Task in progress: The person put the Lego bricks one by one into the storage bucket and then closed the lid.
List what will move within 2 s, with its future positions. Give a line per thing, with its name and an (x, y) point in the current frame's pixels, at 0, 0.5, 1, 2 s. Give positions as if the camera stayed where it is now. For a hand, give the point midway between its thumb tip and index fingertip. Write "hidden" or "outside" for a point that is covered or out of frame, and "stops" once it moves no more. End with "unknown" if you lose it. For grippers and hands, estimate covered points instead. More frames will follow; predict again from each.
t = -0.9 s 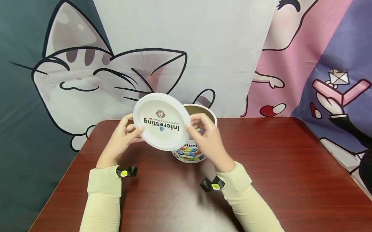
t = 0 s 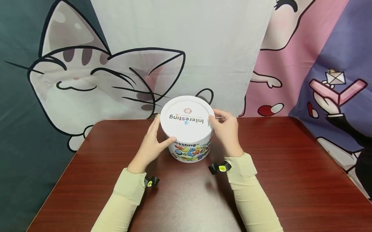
left hand: (167, 125) (169, 126) (170, 116) unknown

